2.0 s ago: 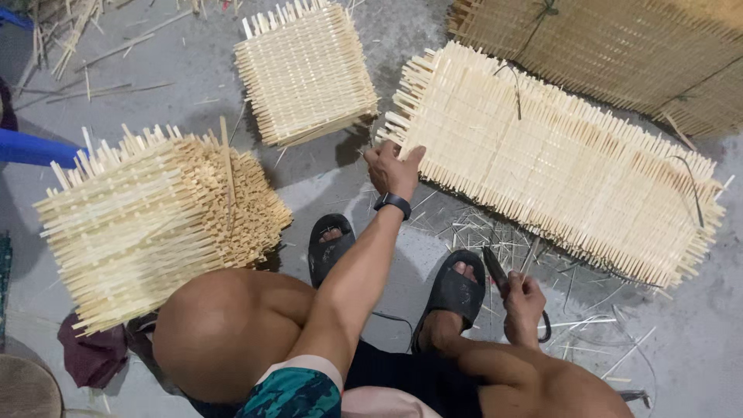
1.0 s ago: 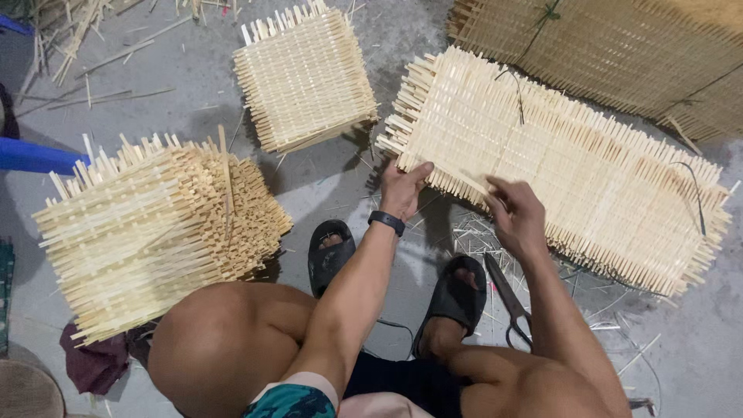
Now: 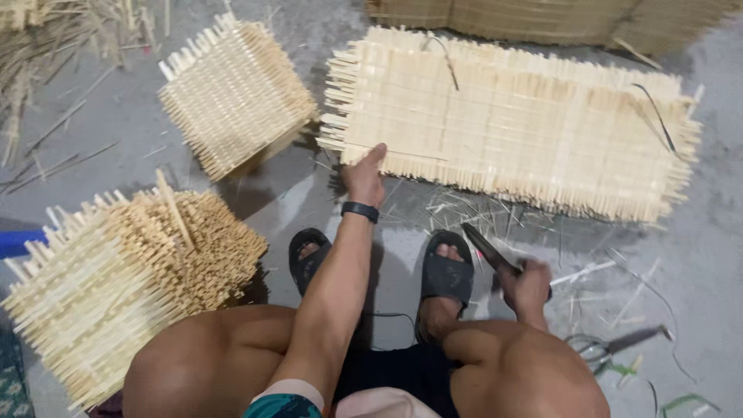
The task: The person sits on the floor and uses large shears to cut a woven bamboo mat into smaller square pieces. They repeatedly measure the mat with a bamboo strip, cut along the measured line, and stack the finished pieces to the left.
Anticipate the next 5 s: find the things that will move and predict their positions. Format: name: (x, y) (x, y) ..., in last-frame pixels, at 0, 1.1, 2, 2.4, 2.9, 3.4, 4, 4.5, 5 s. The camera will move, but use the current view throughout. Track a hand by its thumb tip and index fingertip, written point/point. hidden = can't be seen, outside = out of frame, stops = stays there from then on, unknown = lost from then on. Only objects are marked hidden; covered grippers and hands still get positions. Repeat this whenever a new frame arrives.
large black shears: (499, 262) (571, 314) (460, 215) (460, 216) (451, 209) (445, 205) (449, 198) (445, 193) (447, 182)
bamboo measuring strip: (397, 153) (408, 146) (395, 150) (393, 150) (392, 151) (386, 155) (384, 160) stops
long woven bamboo mat: (511, 125) (527, 153) (552, 148) (555, 149) (557, 151) (550, 148) (544, 148) (549, 141) (534, 145)
left hand: (384, 146)/(372, 140) (387, 144)/(383, 137) (379, 149)/(376, 142) (376, 147)/(373, 142) (379, 149)/(372, 142) (414, 157)/(410, 157) (415, 158)/(415, 157) (415, 166)/(411, 163) (414, 167)/(412, 163)
right hand: (500, 269)/(520, 264) (569, 343)/(582, 313) (446, 227)/(423, 236) (446, 230)/(425, 239) (429, 226)/(424, 245) (425, 220)/(421, 233) (430, 210)/(426, 231) (426, 215)/(428, 227) (428, 207)/(433, 219)

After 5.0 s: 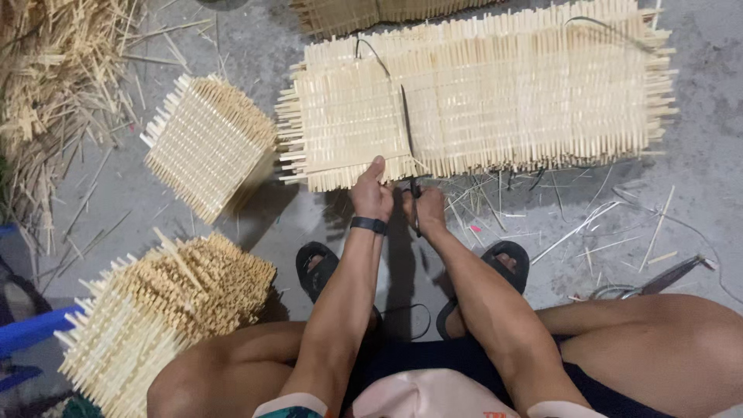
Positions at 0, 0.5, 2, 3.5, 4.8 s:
large black shears: (411, 165) (413, 154) (416, 134) (385, 209) (386, 209)
bamboo measuring strip: (355, 165) (359, 167) (353, 167) (276, 158) (400, 55)
long woven bamboo mat: (476, 104) (474, 104) (511, 99) (529, 85) (529, 85)
square woven bamboo piece: hidden hidden (350, 125) (275, 92) (204, 139)
left hand: (380, 159)/(380, 156) (378, 161)/(377, 157) (377, 157)/(378, 153) (297, 161)/(288, 143) (178, 182)/(153, 189)
right hand: (405, 193)/(415, 204) (411, 187)/(414, 188) (411, 162)/(414, 167) (399, 237)/(412, 220) (409, 99)/(412, 96)

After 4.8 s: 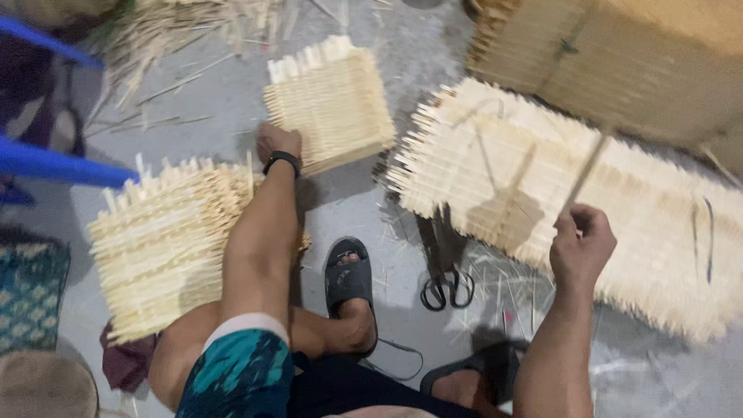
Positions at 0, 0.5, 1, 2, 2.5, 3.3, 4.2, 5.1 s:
large black shears: (441, 258) (441, 258) (441, 258) (436, 275) (470, 322) (477, 273) (486, 263) (482, 244)
bamboo measuring strip: (586, 172) (560, 228) (563, 240) (463, 212) (454, 200) (457, 208) (444, 198) (441, 204)
long woven bamboo mat: (633, 238) (630, 241) (612, 245) (515, 197) (508, 194) (508, 200) (501, 190) (501, 198)
left hand: (289, 132)/(263, 124) (528, 230)/(506, 195) (542, 230)/(525, 210) (435, 195)/(437, 164) (429, 185)/(435, 170) (433, 194)/(433, 178) (465, 223)/(463, 220) (458, 230)/(458, 225)
right hand: (567, 212)/(570, 210) (603, 253)/(608, 248) (603, 257)/(594, 250) (440, 314)/(460, 303) (471, 357)/(463, 361) (468, 301)/(462, 318) (480, 288)/(469, 304) (470, 271)/(476, 278)

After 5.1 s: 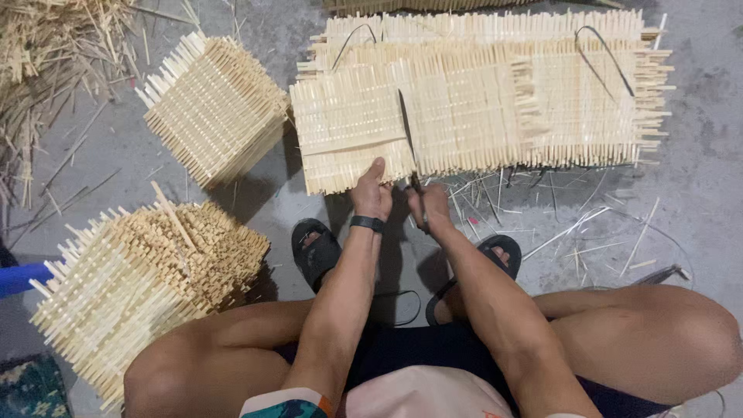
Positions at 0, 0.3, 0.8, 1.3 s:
large black shears: (413, 165) (412, 161) (410, 158) (408, 149)
bamboo measuring strip: (354, 146) (352, 148) (345, 140) (339, 142)
long woven bamboo mat: (418, 118) (420, 121) (423, 125) (458, 107)

